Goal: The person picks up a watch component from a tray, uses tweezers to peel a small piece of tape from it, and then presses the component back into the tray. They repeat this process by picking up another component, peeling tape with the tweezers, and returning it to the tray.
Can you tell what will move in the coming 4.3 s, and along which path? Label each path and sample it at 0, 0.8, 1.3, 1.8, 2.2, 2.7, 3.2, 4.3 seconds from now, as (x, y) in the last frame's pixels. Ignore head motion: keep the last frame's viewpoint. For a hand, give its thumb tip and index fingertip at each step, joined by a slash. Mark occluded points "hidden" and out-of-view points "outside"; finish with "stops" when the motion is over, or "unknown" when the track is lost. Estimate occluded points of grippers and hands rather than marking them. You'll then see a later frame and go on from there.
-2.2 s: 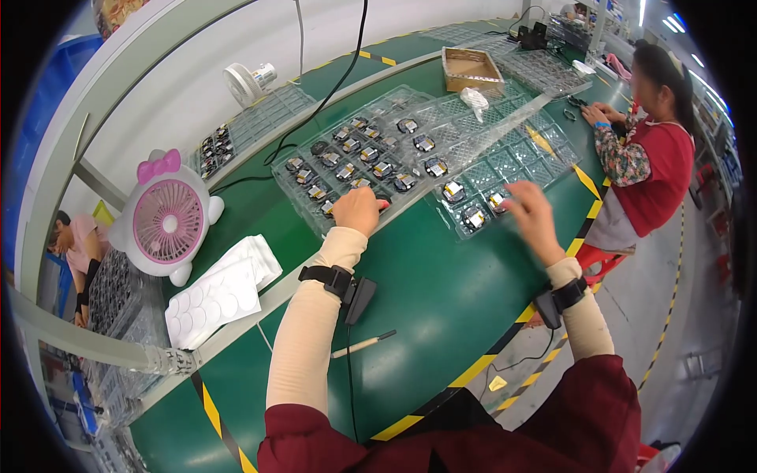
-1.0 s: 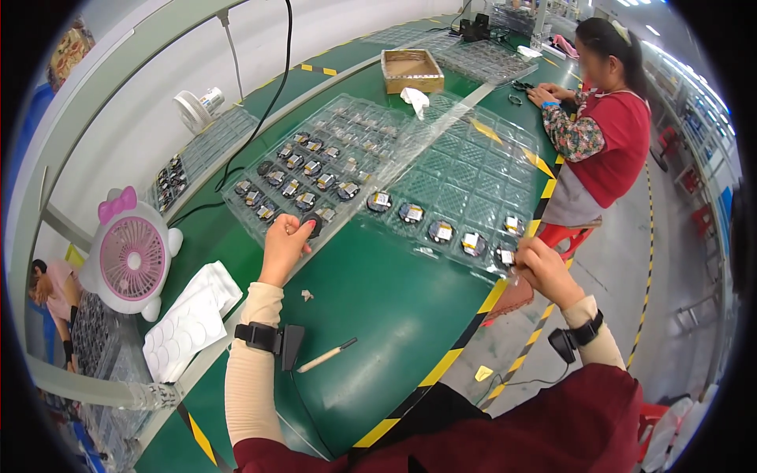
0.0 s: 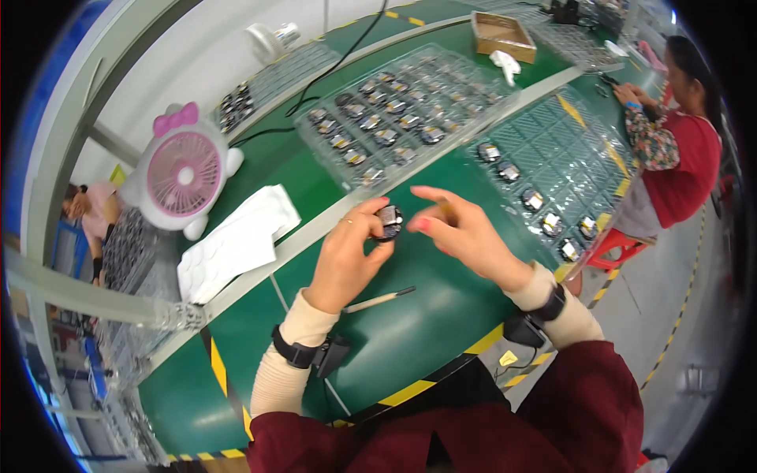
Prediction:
round black watch component: (387, 222) (356, 236) (360, 245) (355, 240) (355, 242) (356, 239) (358, 241) (350, 233)
metal tweezers with yellow band: (447, 210) (398, 226) (371, 235) (389, 210) (375, 230) (385, 220) (377, 241) (400, 215)
left hand: (381, 231)/(371, 226) (354, 241)/(360, 232) (362, 249)/(364, 242) (356, 242)/(357, 235) (360, 245)/(362, 236) (356, 244)/(362, 236) (361, 248)/(367, 244) (343, 233)/(350, 229)
right hand: (430, 225)/(420, 196) (365, 238)/(354, 224) (374, 230)/(369, 226) (368, 221)/(368, 217) (361, 234)/(366, 228) (373, 226)/(373, 219) (377, 238)/(371, 232) (376, 216)/(373, 213)

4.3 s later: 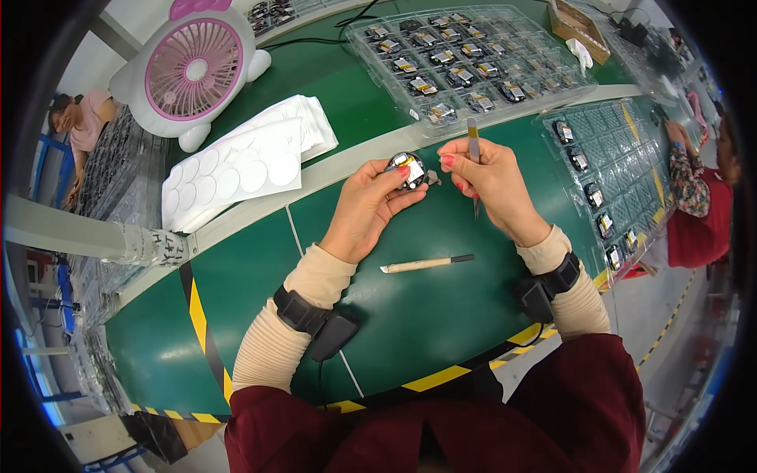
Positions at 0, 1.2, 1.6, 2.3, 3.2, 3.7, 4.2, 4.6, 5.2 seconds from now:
round black watch component: (407, 171) (413, 185) (411, 186) (413, 188) (397, 172) (397, 166) (408, 171) (413, 180) (402, 172)
metal tweezers with yellow band: (474, 166) (450, 175) (453, 175) (447, 184) (470, 181) (475, 162) (463, 169) (461, 172) (466, 180)
left hand: (401, 169)/(406, 166) (412, 179)/(404, 176) (411, 180)/(404, 176) (414, 183)/(408, 181) (390, 164)/(388, 182) (389, 163)/(386, 176) (397, 171)/(396, 171) (409, 184)/(397, 178) (395, 170)/(389, 173)
right hand: (447, 158)/(441, 154) (437, 176)/(445, 177) (439, 175)/(443, 177) (438, 184)/(443, 177) (450, 191)/(448, 191) (455, 159)/(439, 162) (445, 167)/(438, 164) (443, 179)/(448, 180) (448, 180)/(449, 179)

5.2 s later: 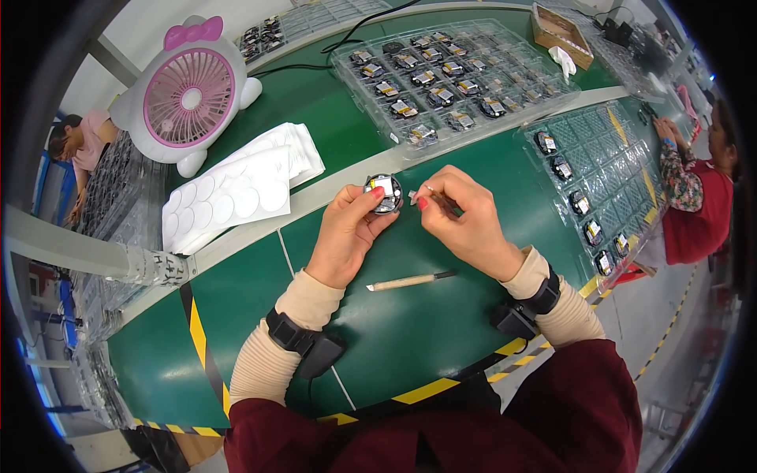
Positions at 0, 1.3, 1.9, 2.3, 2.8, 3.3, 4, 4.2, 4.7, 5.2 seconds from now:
metal tweezers with yellow band: (444, 199) (440, 181) (435, 185) (429, 193) (434, 196) (447, 185) (438, 192) (433, 193) (445, 183) (468, 156)
left hand: (376, 192)/(371, 195) (376, 193)/(369, 194) (379, 194)/(369, 196) (394, 208)/(377, 204) (389, 203)/(373, 201) (384, 199)/(373, 200) (385, 198)/(376, 197) (389, 204)/(378, 203) (380, 198)/(375, 196) (381, 186)/(384, 172)
right hand: (426, 200)/(428, 199) (423, 193)/(429, 202) (416, 191)/(410, 200) (413, 203)/(415, 210) (416, 206)/(423, 210) (425, 192)/(424, 198) (418, 199)/(419, 197) (418, 200)/(423, 201) (429, 186)/(430, 192) (443, 161)/(438, 160)

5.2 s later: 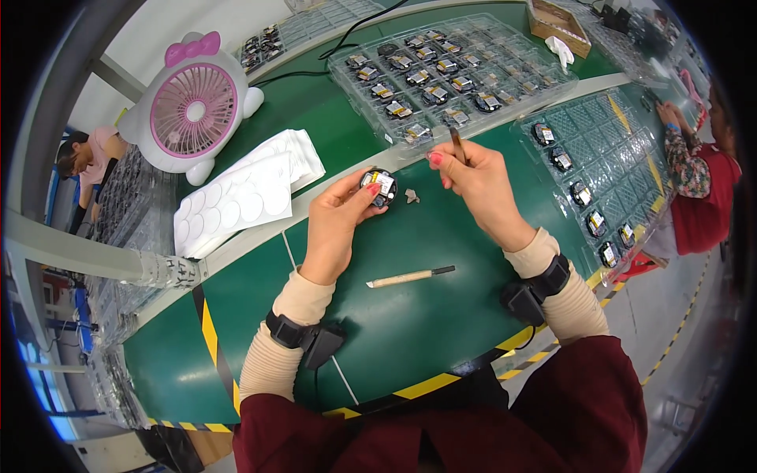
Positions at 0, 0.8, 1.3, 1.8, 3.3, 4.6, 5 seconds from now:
round black watch component: (378, 187) (484, 121) (603, 189) (614, 207) stops
metal tweezers with yellow band: (459, 151) (449, 198) (400, 162) (446, 171) (437, 182) (448, 169) (452, 165)
left hand: (376, 186)/(379, 172) (477, 112)/(467, 99) (611, 189)/(605, 178) (415, 91)/(419, 86) (387, 161)/(390, 155) (406, 200)/(410, 191) (392, 214)/(401, 202)
right hand: (434, 158)/(430, 157) (426, 145)/(426, 159) (397, 159)/(390, 163) (433, 145)/(417, 140) (417, 160)/(398, 167) (433, 148)/(415, 145) (436, 141)/(418, 139)

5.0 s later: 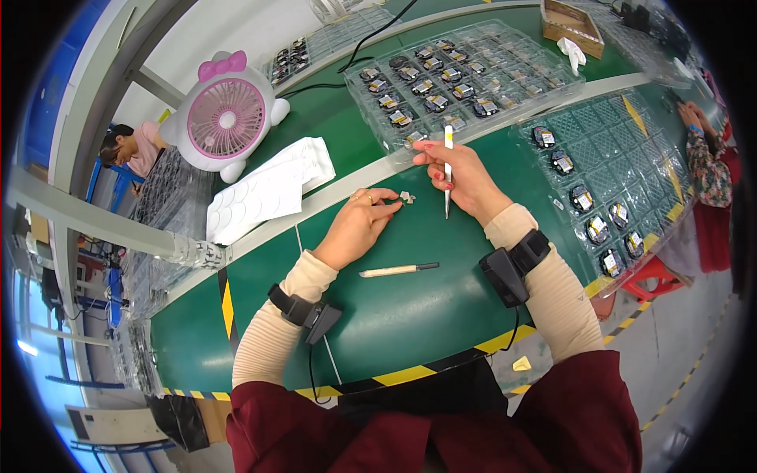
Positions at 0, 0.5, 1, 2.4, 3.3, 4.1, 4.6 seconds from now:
round black watch component: (400, 117) (400, 117) (400, 117) (396, 121) (371, 109) (387, 173) (384, 170)
metal tweezers with yellow band: (448, 170) (422, 161) (415, 184) (442, 183) (439, 169) (445, 176) (446, 176)
left hand: (390, 214)/(399, 203) (390, 196)/(403, 194) (378, 210)/(394, 189) (401, 121)/(394, 115) (380, 115)/(370, 105) (380, 172)/(384, 165) (380, 171)/(383, 162)
right hand: (431, 148)/(417, 147) (405, 172)/(408, 165) (413, 190)/(416, 189) (415, 174)/(420, 173) (413, 163)/(420, 163) (414, 171)/(406, 169) (421, 169)/(409, 163)

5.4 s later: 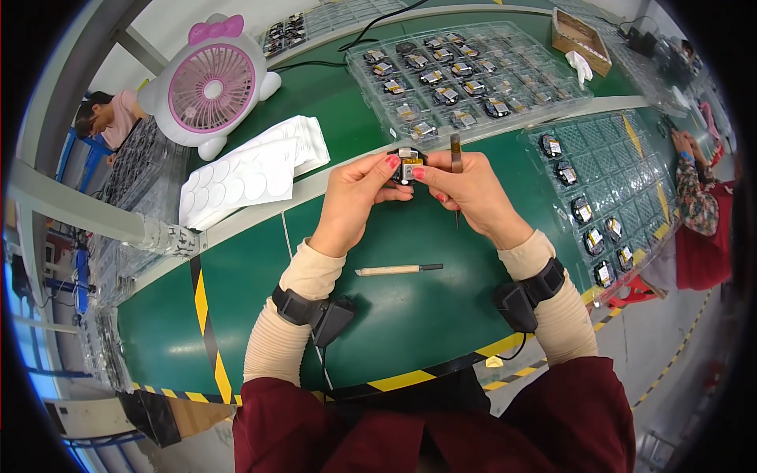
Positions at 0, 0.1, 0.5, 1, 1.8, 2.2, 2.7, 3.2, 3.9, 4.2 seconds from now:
round black watch component: (407, 166) (409, 166) (412, 158) (406, 168) (397, 175) (396, 181) (358, 224) (355, 231) (367, 241) (362, 236)
metal tweezers with yellow band: (457, 175) (460, 174) (442, 166) (455, 154) (431, 181) (441, 164) (446, 164) (397, 217) hidden hidden
left hand: (391, 160)/(406, 157) (392, 161)/(406, 158) (400, 161)/(410, 153) (394, 163)/(401, 152) (382, 151)/(408, 155) (386, 156)/(412, 169) (354, 227)/(361, 203) (354, 236)/(360, 208) (356, 232)/(368, 213) (349, 226)/(362, 211)
right hand: (420, 170)/(414, 167) (418, 172)/(414, 170) (422, 166)/(432, 150) (422, 165)/(429, 156) (413, 185)/(414, 162) (422, 166)/(420, 153) (412, 176)/(408, 169) (386, 223)/(380, 210) (381, 230)/(382, 224) (383, 222)/(386, 218)

